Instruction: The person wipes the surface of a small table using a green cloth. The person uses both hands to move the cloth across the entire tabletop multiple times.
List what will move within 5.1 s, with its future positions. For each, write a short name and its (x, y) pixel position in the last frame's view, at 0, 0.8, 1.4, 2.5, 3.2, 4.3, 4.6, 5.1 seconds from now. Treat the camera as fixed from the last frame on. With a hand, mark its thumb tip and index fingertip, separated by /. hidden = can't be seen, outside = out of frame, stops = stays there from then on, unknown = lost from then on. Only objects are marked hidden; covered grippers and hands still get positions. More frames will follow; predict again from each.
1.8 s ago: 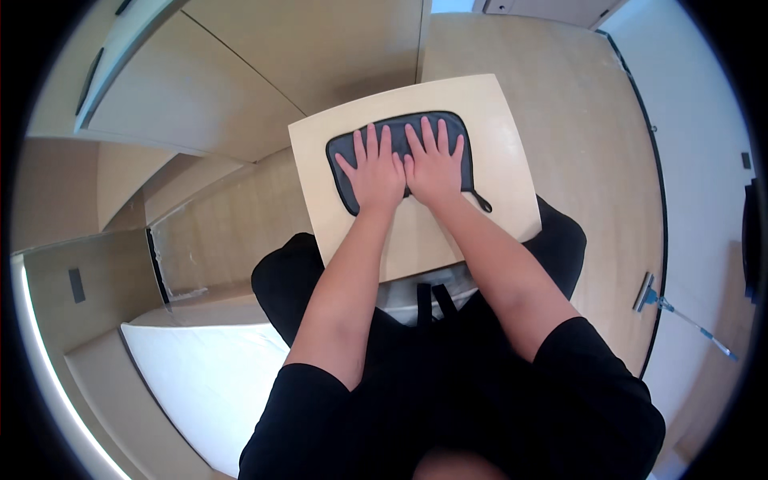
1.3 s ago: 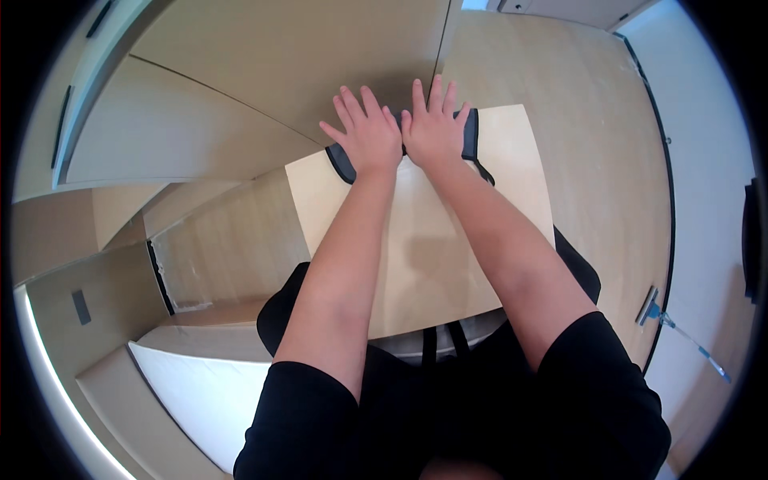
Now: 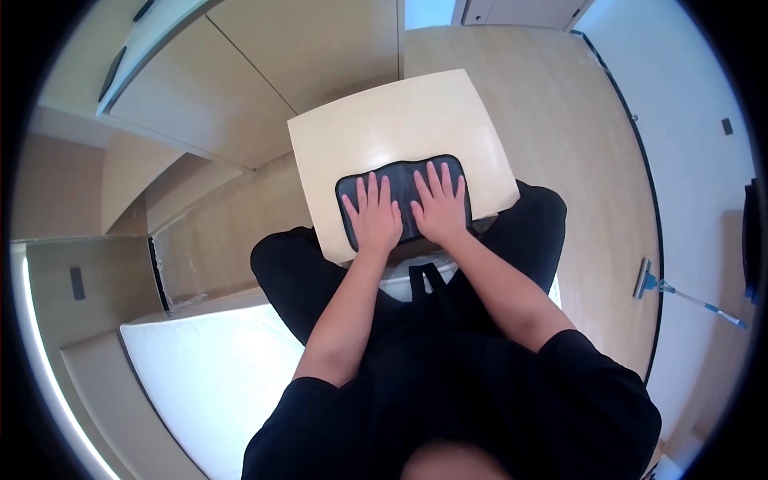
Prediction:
green and grey cleaning cloth: (403, 202) (444, 97) (451, 80) (350, 186) (324, 122) (402, 199) (435, 191) (447, 133)
left hand: (397, 205)/(386, 179) (439, 84)/(428, 69) (446, 69)/(440, 50) (341, 190)/(324, 173) (298, 108)/(295, 115) (407, 197)/(393, 174) (438, 188)/(432, 163) (446, 128)/(441, 108)
right hand: (414, 204)/(418, 173) (457, 94)/(470, 77) (456, 72)/(472, 56) (350, 185)/(343, 157) (314, 100)/(319, 82) (413, 197)/(414, 169) (445, 192)/(452, 167) (457, 135)/(466, 113)

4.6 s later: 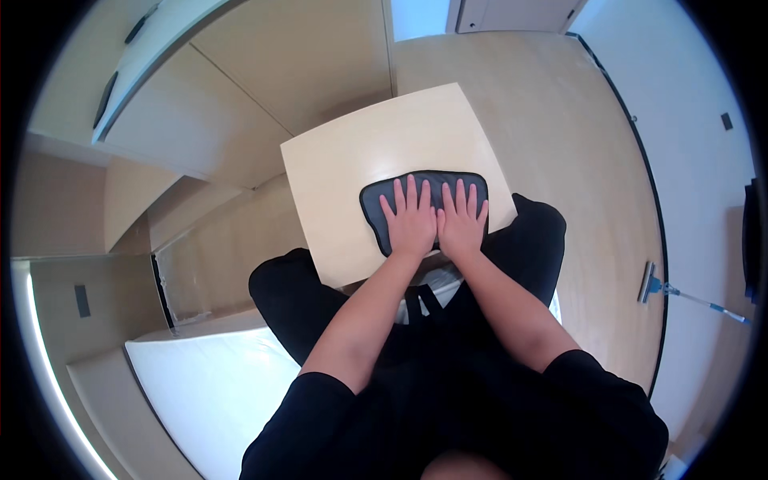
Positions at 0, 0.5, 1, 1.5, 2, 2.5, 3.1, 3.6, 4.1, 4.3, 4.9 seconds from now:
green and grey cleaning cloth: (428, 211) (439, 152) (440, 101) (435, 97) (395, 125) (364, 219) (339, 169) (327, 140) (331, 151) (354, 166) (405, 205)
left hand: (432, 209)/(424, 183) (438, 147)/(432, 125) (435, 85)/(428, 94) (431, 72)/(424, 81) (392, 127)/(383, 103) (362, 225)/(347, 205) (326, 171)/(313, 157) (305, 129)/(306, 137) (323, 147)/(310, 138) (351, 168)/(337, 152) (406, 207)/(393, 183)
right hand: (439, 212)/(446, 186) (450, 153)/(458, 130) (447, 91)/(458, 90) (439, 75)/(447, 80) (392, 127)/(398, 102) (364, 223)/(366, 190) (340, 165)/(345, 137) (322, 115)/(336, 109) (332, 142)/(333, 121) (358, 165)/(358, 138) unknown

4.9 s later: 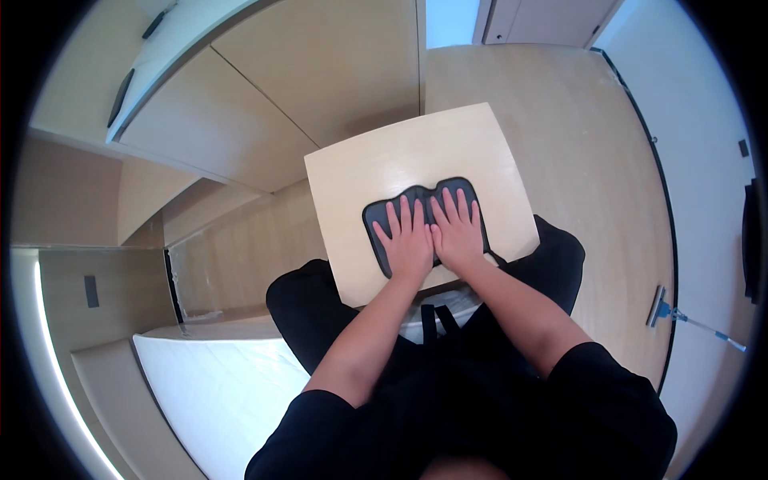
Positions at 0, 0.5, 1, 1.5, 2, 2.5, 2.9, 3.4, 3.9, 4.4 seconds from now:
green and grey cleaning cloth: (427, 226) (429, 140) (434, 117) (426, 139) (379, 240) (360, 201) (340, 161) (339, 158) (361, 197) (417, 251)
left hand: (427, 228)/(416, 203) (424, 138)/(412, 120) (422, 96)/(417, 100) (420, 133)/(410, 108) (374, 244)/(362, 221) (350, 201)/(336, 182) (322, 151)/(304, 145) (316, 141)/(303, 137) (361, 198)/(341, 181) (423, 251)/(406, 226)

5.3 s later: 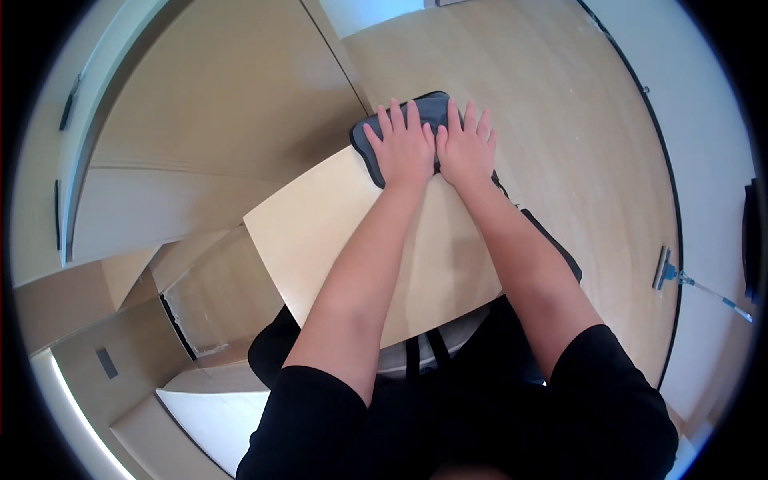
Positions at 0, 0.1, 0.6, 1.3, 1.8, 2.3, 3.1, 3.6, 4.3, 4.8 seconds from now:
green and grey cleaning cloth: (426, 137) (428, 124) (427, 120) (430, 280) (446, 267) (454, 206) (342, 173) (323, 279) (414, 272) (333, 212)
left hand: (424, 125)/(408, 101) (421, 112)/(404, 92) (413, 105)/(392, 84) (426, 283)/(431, 256) (443, 267)/(446, 238) (455, 200)/(457, 170) (330, 168)/(317, 143) (313, 293)/(288, 281) (413, 274)/(392, 247) (326, 215)/(303, 193)
right hand: (440, 129)/(455, 103) (439, 116)/(455, 92) (430, 108)/(444, 78) (430, 285)/(451, 258) (449, 269)/(480, 245) (464, 206)/(496, 184) (337, 166)/(351, 129) (316, 296)/(306, 264) (422, 270)/(434, 237) (336, 210)/(341, 172)

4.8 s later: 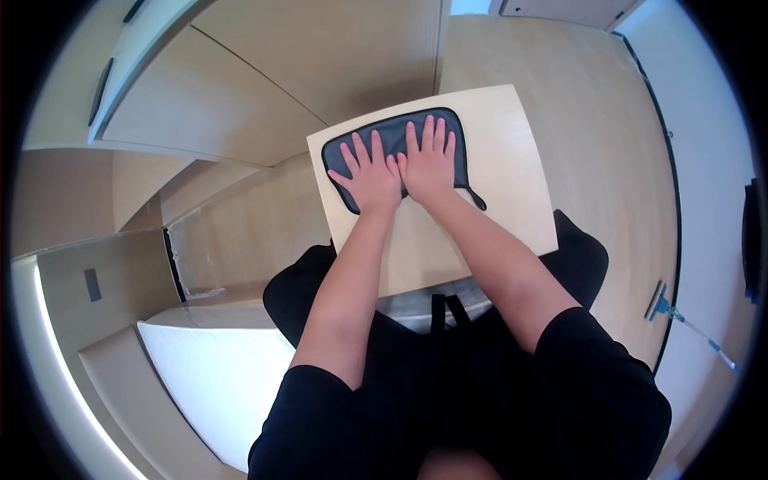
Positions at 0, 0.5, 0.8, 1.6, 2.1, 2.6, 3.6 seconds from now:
green and grey cleaning cloth: (396, 156) (372, 137) (377, 165) (401, 238) (375, 161) (364, 133) (412, 228)
left hand: (389, 157)/(372, 133) (361, 131)/(342, 114) (368, 171)/(348, 149) (401, 243)/(375, 220) (368, 162)/(343, 142) (347, 121)/(336, 124) (410, 232)/(390, 205)
right hand: (400, 155)/(413, 123) (375, 127)/(383, 98) (378, 167)/(384, 134) (409, 242)/(409, 211) (378, 159)/(382, 128) (363, 121)/(377, 113) (421, 230)/(427, 198)

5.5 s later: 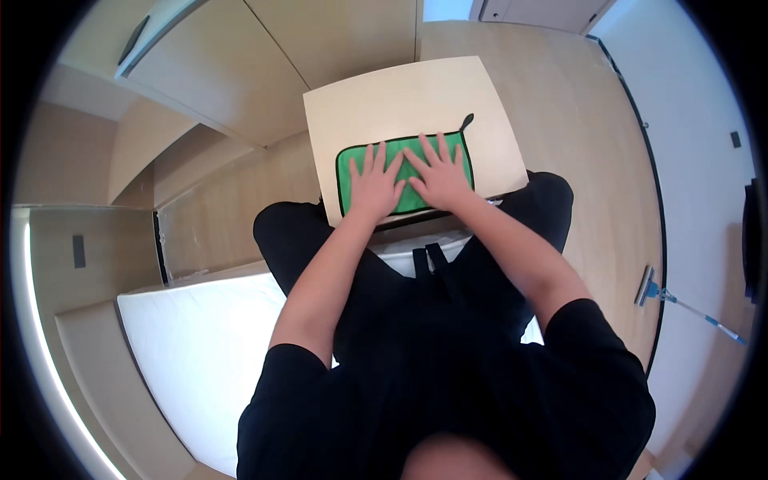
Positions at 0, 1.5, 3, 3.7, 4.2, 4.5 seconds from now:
green and grey cleaning cloth: (403, 175) (375, 88) (347, 129) (343, 104) (403, 155) (422, 186)
left hand: (399, 185)/(398, 159) (361, 71)/(355, 71) (337, 133)/(322, 114) (330, 95)/(312, 84) (407, 159)/(397, 134) (429, 192)/(421, 165)
right hand: (414, 184)/(409, 157) (377, 69)/(386, 61) (347, 128)/(343, 104) (333, 93)/(336, 71) (417, 157)/(416, 129) (435, 192)/(438, 163)

